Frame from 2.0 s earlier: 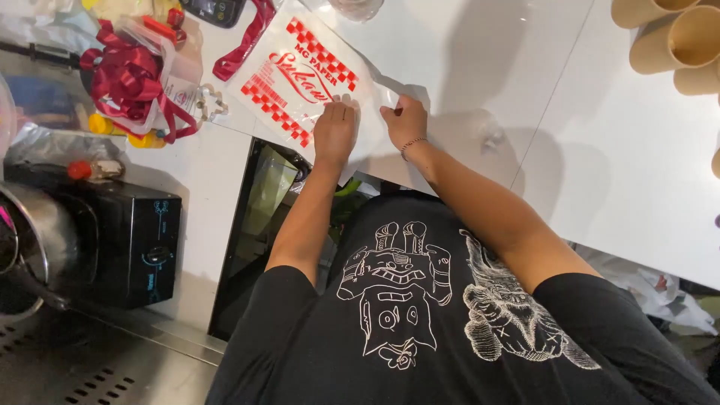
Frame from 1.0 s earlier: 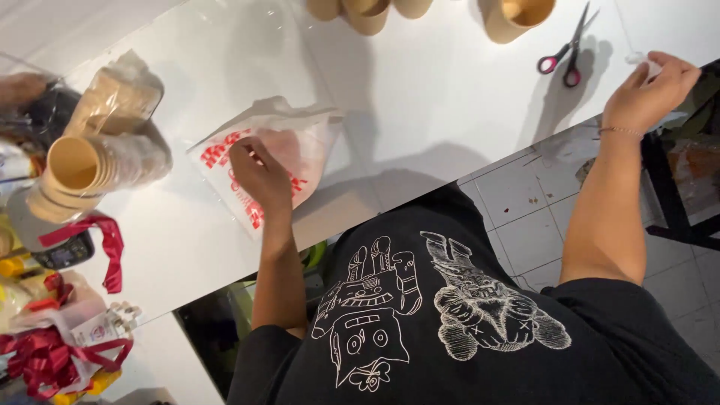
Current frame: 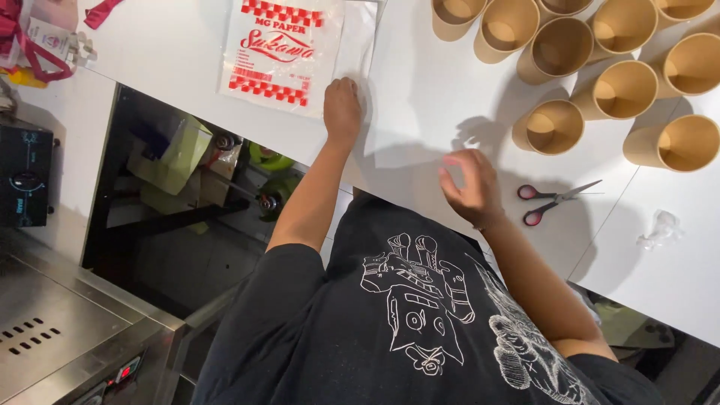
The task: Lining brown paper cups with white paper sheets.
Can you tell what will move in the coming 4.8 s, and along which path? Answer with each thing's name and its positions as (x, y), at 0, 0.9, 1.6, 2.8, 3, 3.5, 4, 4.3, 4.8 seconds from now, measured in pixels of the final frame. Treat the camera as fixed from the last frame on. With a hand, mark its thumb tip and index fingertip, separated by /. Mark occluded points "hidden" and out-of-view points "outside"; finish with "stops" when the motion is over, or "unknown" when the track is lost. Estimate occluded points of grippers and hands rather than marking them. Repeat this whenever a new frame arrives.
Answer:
red-printed MG Paper packet: (276, 47) (275, 48) (275, 48) (255, 41) stops
white paper sheet: hidden (371, 54) (363, 54) (471, 161) (469, 174) (420, 156) (490, 145) (475, 125) (468, 133)
brown paper cup: (677, 143) (677, 143) (677, 143) (677, 143) (677, 143) (677, 143) (677, 143) (665, 138) (657, 166)
left hand: (352, 93)/(351, 96) (323, 92)/(324, 89) (352, 116)/(335, 78) (404, 121)/(452, 133) (431, 173)/(426, 161) (382, 189)/(391, 161) (446, 135)/(451, 121) (431, 130)/(433, 128) (441, 152)/(437, 143)
right hand: (443, 167)/(447, 161) (361, 85)/(375, 79) (351, 72)/(351, 77) (553, 188)/(566, 193) (609, 179)/(598, 174) (499, 150)/(502, 147) (712, 183)/outside (644, 160)/outside (643, 184)/outside

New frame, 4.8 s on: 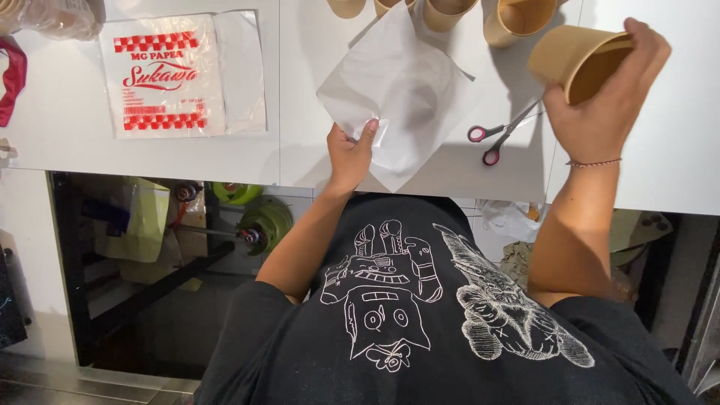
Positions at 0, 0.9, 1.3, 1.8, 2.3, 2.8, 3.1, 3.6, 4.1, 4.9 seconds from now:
white paper sheet: (396, 96) (376, 93) (402, 68) (371, 59) (342, 51) (316, 43) stops
brown paper cup: (579, 64) (415, 98) (407, 99) (402, 92) (401, 91) (540, 76) (601, 105) (622, 104) stops
white paper sheet: hidden hidden hidden hidden hidden hidden hidden (237, 69) (113, 57) (183, 36)
brown paper cup: (521, 16) (521, 16) (521, 16) (521, 16) (521, 16) (521, 16) (521, 16) (521, 16) (526, 9) (419, 111)
left hand: (373, 121)/(368, 115) (375, 122)/(361, 107) (420, 134)/(386, 86) (406, 106)/(388, 72) (404, 101)/(388, 72) (337, 67)/(275, 33) (269, 90)/(247, 87) (244, 94)/(246, 105) (57, 30)/(44, 51) (230, 72)/(248, 61)
right hand: (558, 80)/(625, 25) (393, 116)/(389, 74) (381, 111)/(382, 76) (378, 110)/(382, 64) (380, 102)/(384, 58) (534, 67)/(568, 18) (598, 90)/(648, 68) (541, 59)/(590, 20) (509, 53)/(534, 18) (429, 136)/(420, 142)

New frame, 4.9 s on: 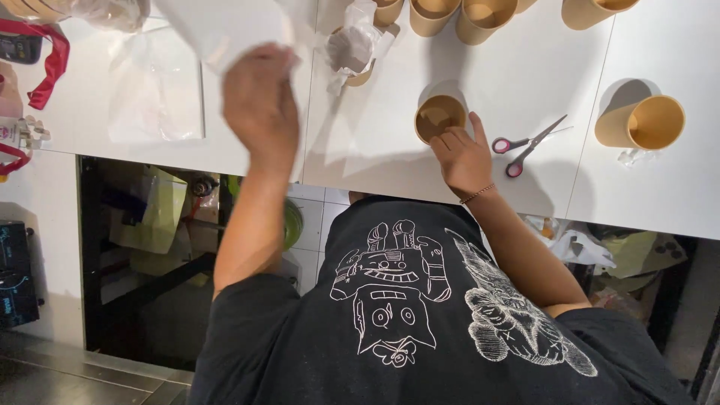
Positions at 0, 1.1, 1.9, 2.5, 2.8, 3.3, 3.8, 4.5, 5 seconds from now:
white paper sheet: (354, 47) (354, 47) (354, 47) (354, 47) (354, 47) (354, 47) (354, 47) (314, 47) outside
brown paper cup: (358, 70) (358, 70) (358, 70) (358, 70) (358, 70) (358, 70) (358, 70) (315, 65) outside
brown paper cup: (644, 123) (644, 123) (567, 96) (440, 115) (439, 111) (431, 108) (606, 95) (602, 140) (526, 120)
white paper sheet: (236, 28) (438, 116) (446, 119) (418, 117) (421, 155) (420, 114) (419, 71) (370, 54) outside
brown paper cup: (440, 119) (444, 119) (444, 119) hidden hidden hidden (405, 76) (366, 54) outside
left hand: (275, 65)/(292, 56) (413, 129)/(393, 127) (408, 137)/(402, 129) (410, 137)/(396, 122) (438, 166)/(425, 96) (440, 127)/(417, 79) (415, 89)/(413, 65) (340, 91)/(349, 83) outside
right hand: (450, 143)/(441, 148) (481, 140)/(487, 128) (582, 95)/(611, 56) (426, 127)/(426, 88) (421, 128)/(427, 86) (413, 121)/(423, 80) (594, 86)/(643, 31) (603, 130)/(635, 97) (522, 124)/(554, 84)

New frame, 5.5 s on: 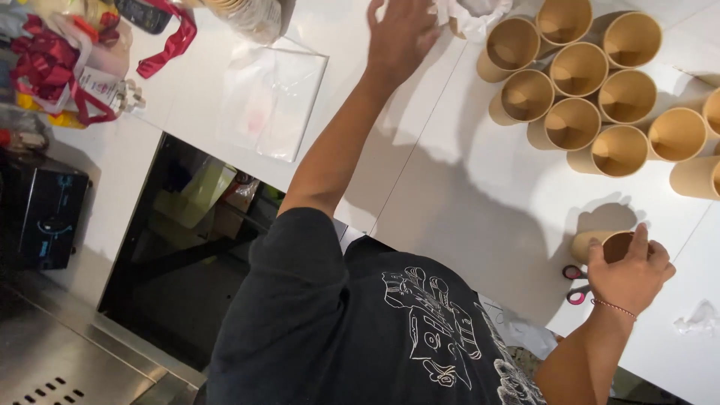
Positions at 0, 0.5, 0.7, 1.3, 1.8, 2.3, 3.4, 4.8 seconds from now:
brown paper cup: (605, 247) (627, 242) (629, 239) (636, 247) stops
white paper sheet: (276, 101) (276, 101) (275, 98) (278, 103) (276, 104) (296, 104) (378, 126) (472, 195)
white paper sheet: hidden hidden hidden hidden hidden hidden (379, 181) (394, 141)
left hand: (435, 32)/(431, 33) (267, 106)/(225, 113) (293, 121)/(261, 119) (237, 122)/(230, 126) (221, 124)/(220, 127) (307, 152)/(320, 136) (350, 158)/(349, 157) (553, 298)/(558, 293)
right hand: (596, 243)/(643, 224) (610, 238)/(667, 228) (591, 238)/(642, 227) (573, 256)/(623, 253) (582, 261)/(633, 261) (487, 231)/(528, 209) (392, 172)/(401, 165) (546, 264)/(548, 243)

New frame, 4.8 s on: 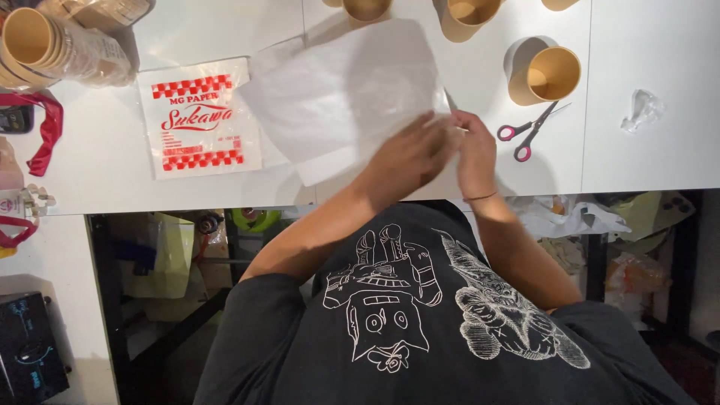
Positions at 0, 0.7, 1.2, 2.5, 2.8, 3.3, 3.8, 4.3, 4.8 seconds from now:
brown paper cup: (547, 75) (547, 75) (536, 77) (390, 123) (437, 78) (487, 145) (506, 107) (534, 70) (534, 70)
white paper sheet: (343, 99) (411, 123) (402, 115) (361, 113) (313, 86) outside outside hidden hidden
brown paper cup: (404, 5) (404, 5) (404, 5) hidden (325, 101) outside outside outside hidden
white paper sheet: (270, 73) (270, 73) (270, 73) (270, 73) (270, 73) (270, 73) (270, 73) (232, 64) (213, 79)
brown paper cup: (367, 7) (367, 7) (367, 7) (367, 7) (367, 7) (367, 7) (367, 7) (367, 7) (376, 91)
left hand: (457, 147)/(459, 140) (371, 141)/(339, 150) (359, 136)/(355, 138) (400, 142)/(364, 101) (348, 114)/(289, 90) outside (246, 39)/(221, 45) (297, 96)/(301, 104) (269, 96)/(257, 121)
right hand: (458, 131)/(451, 112) (457, 114)/(458, 106) (510, 92)/(533, 48) (370, 140)/(366, 100) (416, 94)/(452, 8) (468, 142)/(516, 105) (492, 99)/(539, 75) (394, 55)/outside (400, 99)/(390, 105)

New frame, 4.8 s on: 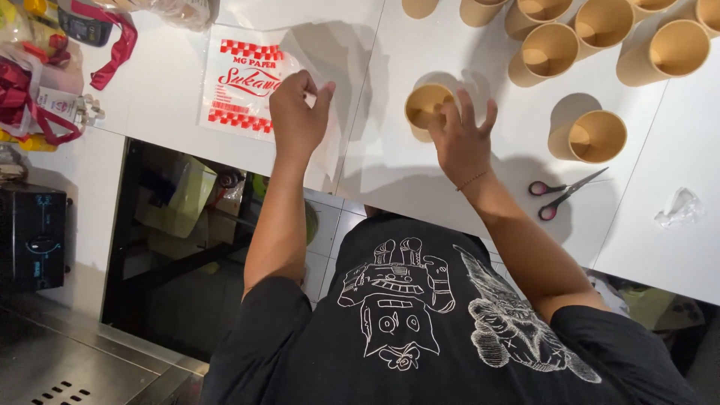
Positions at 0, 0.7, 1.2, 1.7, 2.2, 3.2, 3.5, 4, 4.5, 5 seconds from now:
brown paper cup: (591, 137) (591, 137) (590, 130) (459, 126) (430, 128) (548, 138) (578, 145) (602, 135) stops
white paper sheet: (321, 101) (442, 127) (440, 133) (423, 139) (404, 147) outside outside (335, 9) stops
brown paper cup: (429, 109) (436, 135) (436, 135) hidden hidden outside (331, 12) (341, 19) stops
brown paper cup: (546, 53) (546, 53) (546, 53) (546, 53) (546, 53) (546, 53) (546, 53) (546, 53) (540, 46) (461, 134)
left hand: (329, 84)/(311, 104) (441, 171)/(426, 125) (398, 146)/(389, 134) (393, 148)/(384, 139) (408, 176)/(400, 116) (357, 1)/outside (347, 16)/outside (297, 107)/(294, 95) (291, 100)/(284, 100) (305, 111)/(296, 103)
right hand: (450, 124)/(438, 126) (476, 158)/(479, 151) (555, 123)/(622, 112) (452, 148)/(475, 98) (405, 137)/(413, 110) (531, 132)/(577, 102) (560, 140)/(619, 114) (554, 109)/(635, 91) (521, 82)/(527, 67) (455, 160)/(456, 163)

